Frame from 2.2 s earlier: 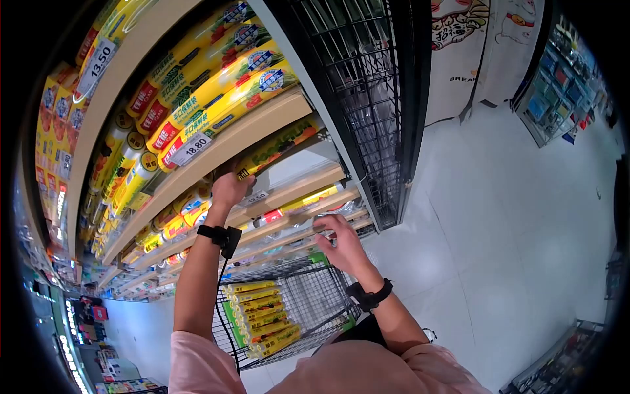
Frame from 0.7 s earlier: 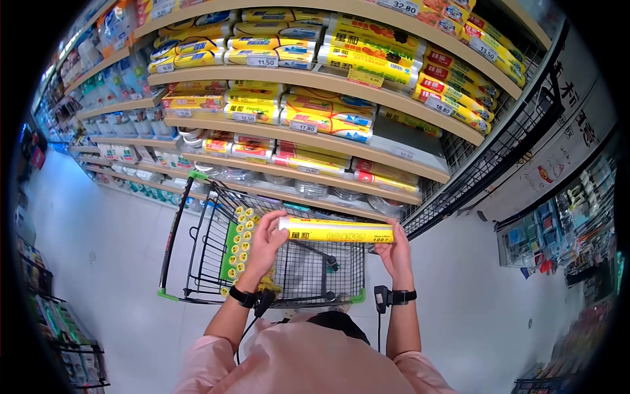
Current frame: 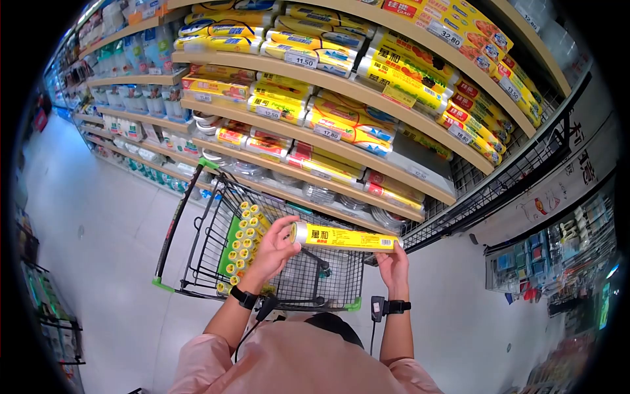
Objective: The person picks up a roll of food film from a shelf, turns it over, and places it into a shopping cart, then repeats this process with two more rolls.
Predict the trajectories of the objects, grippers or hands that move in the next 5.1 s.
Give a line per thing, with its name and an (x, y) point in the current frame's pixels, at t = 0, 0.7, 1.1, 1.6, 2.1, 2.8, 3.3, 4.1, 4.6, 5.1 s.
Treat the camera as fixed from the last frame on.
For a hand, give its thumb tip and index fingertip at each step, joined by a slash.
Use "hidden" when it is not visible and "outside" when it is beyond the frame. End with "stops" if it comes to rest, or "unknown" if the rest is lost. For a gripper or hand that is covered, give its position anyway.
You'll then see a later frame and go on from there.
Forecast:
yellow food film roll: (346, 238) (334, 230) (337, 231) (327, 234) (326, 232) (327, 248) (304, 265) (259, 275) hidden hidden
left hand: (300, 248)/(296, 219) (274, 218)/(275, 210) (276, 225)/(283, 215) (271, 231)/(274, 217) (273, 236)/(268, 217) (297, 252)/(293, 234) (299, 270)/(296, 252) (251, 276)/(253, 270) (287, 255)/(281, 249) (389, 218)/(390, 205)
right hand: (397, 243)/(389, 235) (383, 240)/(388, 220) (388, 239)/(395, 222) (379, 242)/(387, 223) (379, 235)/(382, 224) (336, 250)/(349, 230) (314, 276)/(316, 251) (374, 294)/(378, 287) (382, 278)/(386, 269) (414, 254)/(415, 248)

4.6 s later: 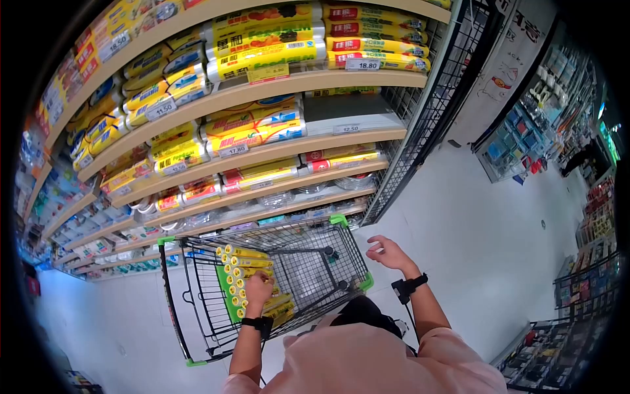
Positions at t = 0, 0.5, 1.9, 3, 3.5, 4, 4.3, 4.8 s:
yellow food film roll: hidden hidden (360, 91) (361, 99) (389, 133) (357, 198) (320, 224) (293, 245)
left hand: (272, 279)/(265, 276) (335, 198)/(329, 184) (362, 103)/(346, 91) (348, 110)/(342, 94) (365, 149)/(366, 126) (342, 233)/(334, 208) (322, 245)/(305, 227) (299, 259)/(285, 239)
right hand: (368, 254)/(369, 242) (387, 215)/(386, 206) (392, 145)/(393, 129) (400, 139)/(399, 128) (408, 145)/(409, 133) (367, 193)/(363, 177) (314, 243)/(321, 211) (285, 266)/(280, 237)

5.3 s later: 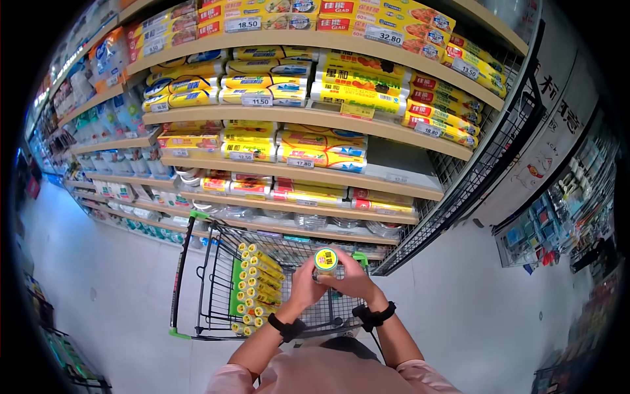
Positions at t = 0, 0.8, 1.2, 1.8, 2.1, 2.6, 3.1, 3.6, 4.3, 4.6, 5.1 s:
yellow food film roll: (325, 264) (298, 258) (308, 265) (314, 258) (318, 254) (315, 261) (301, 275) (270, 300) hidden hidden hidden
left hand: (331, 278)/(324, 260) (245, 252)/(261, 249) (267, 265)/(283, 268) (258, 259)/(265, 252) (263, 256)/(270, 250) (275, 282)/(267, 258) (258, 279)/(257, 277) (272, 300)/(263, 295) (284, 285)/(279, 274) (342, 243)/(343, 236) (406, 177)/(405, 172)
right hand: (319, 280)/(323, 248) (337, 270)/(345, 249) (328, 274)/(333, 245) (363, 241)/(362, 239) (367, 245)/(369, 226) (373, 245)/(361, 250) (353, 267)/(355, 254) (362, 293)/(363, 282) (370, 290)/(369, 284) (389, 265)/(388, 263) (418, 234)/(419, 227)

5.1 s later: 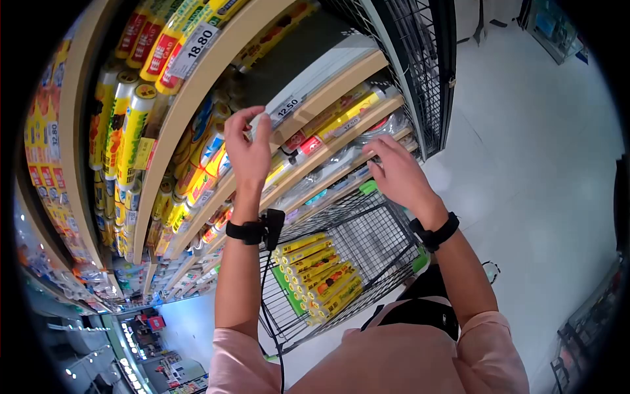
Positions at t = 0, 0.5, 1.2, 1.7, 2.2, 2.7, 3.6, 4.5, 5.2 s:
yellow food film roll: (274, 35) (274, 35) (269, 43) (284, 50) (299, 49) (309, 73) (269, 279) (303, 301) (308, 286)
left hand: (264, 119)/(261, 112) (263, 58)/(260, 58) (261, 64)/(252, 50) (268, 75)/(257, 53) (275, 84)/(257, 66) (265, 120)/(251, 90) (263, 318)/(227, 285) (285, 317)/(277, 309) (310, 290)/(298, 282)
right hand: (374, 165)/(370, 152) (355, 97)/(332, 66) (352, 90)/(339, 64) (356, 90)/(338, 63) (352, 91)/(335, 59) (323, 82)/(332, 70) (276, 296)/(266, 272) (323, 304)/(316, 288) (382, 283)/(383, 277)

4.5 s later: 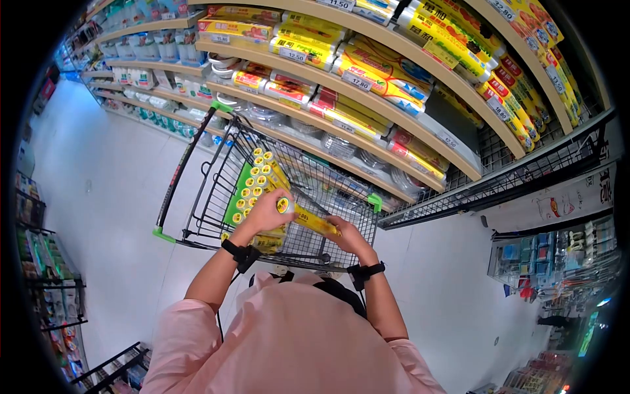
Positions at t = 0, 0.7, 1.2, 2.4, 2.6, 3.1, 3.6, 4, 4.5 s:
yellow food film roll: (308, 219) (267, 208) (269, 207) hidden hidden hidden hidden hidden hidden
yellow food film roll: (461, 107) (461, 107) (461, 107) (461, 107) (461, 107) (461, 107) (461, 107) (444, 94) (463, 118)
left hand: (295, 216)/(289, 202) (266, 213)/(265, 198) (271, 218)/(268, 200) (424, 171)/(424, 165) (442, 151)/(445, 143) (463, 129)/(460, 117) (457, 102)/(454, 97) (437, 94)/(439, 82) (452, 117)/(456, 103)
right hand: (326, 236)/(328, 219) (360, 259)/(359, 256) (362, 258)/(363, 254) (420, 229)/(422, 224) (433, 219)/(435, 213) (463, 185)/(476, 170) (464, 177)/(476, 165) (464, 181)/(475, 168) (465, 186)/(474, 175)

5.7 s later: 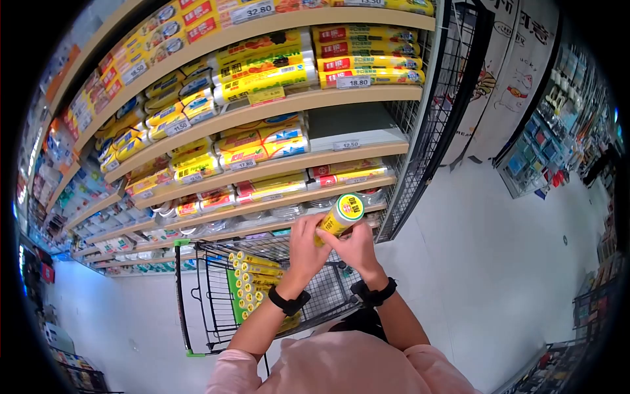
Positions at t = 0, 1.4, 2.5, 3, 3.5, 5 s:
yellow food film roll: (337, 220) (253, 246) (261, 244) (240, 247) (275, 259) (261, 282)
left hand: (329, 237)/(324, 215) (240, 240)/(244, 227) (264, 265)/(250, 231) (222, 249)/(221, 235) (262, 259)/(286, 266) (258, 289)/(252, 280)
right hand: (320, 233)/(335, 216) (273, 271)/(266, 266) (279, 276)/(277, 244) (282, 267)/(283, 240) (262, 277)/(259, 255) (353, 281)/(357, 274)

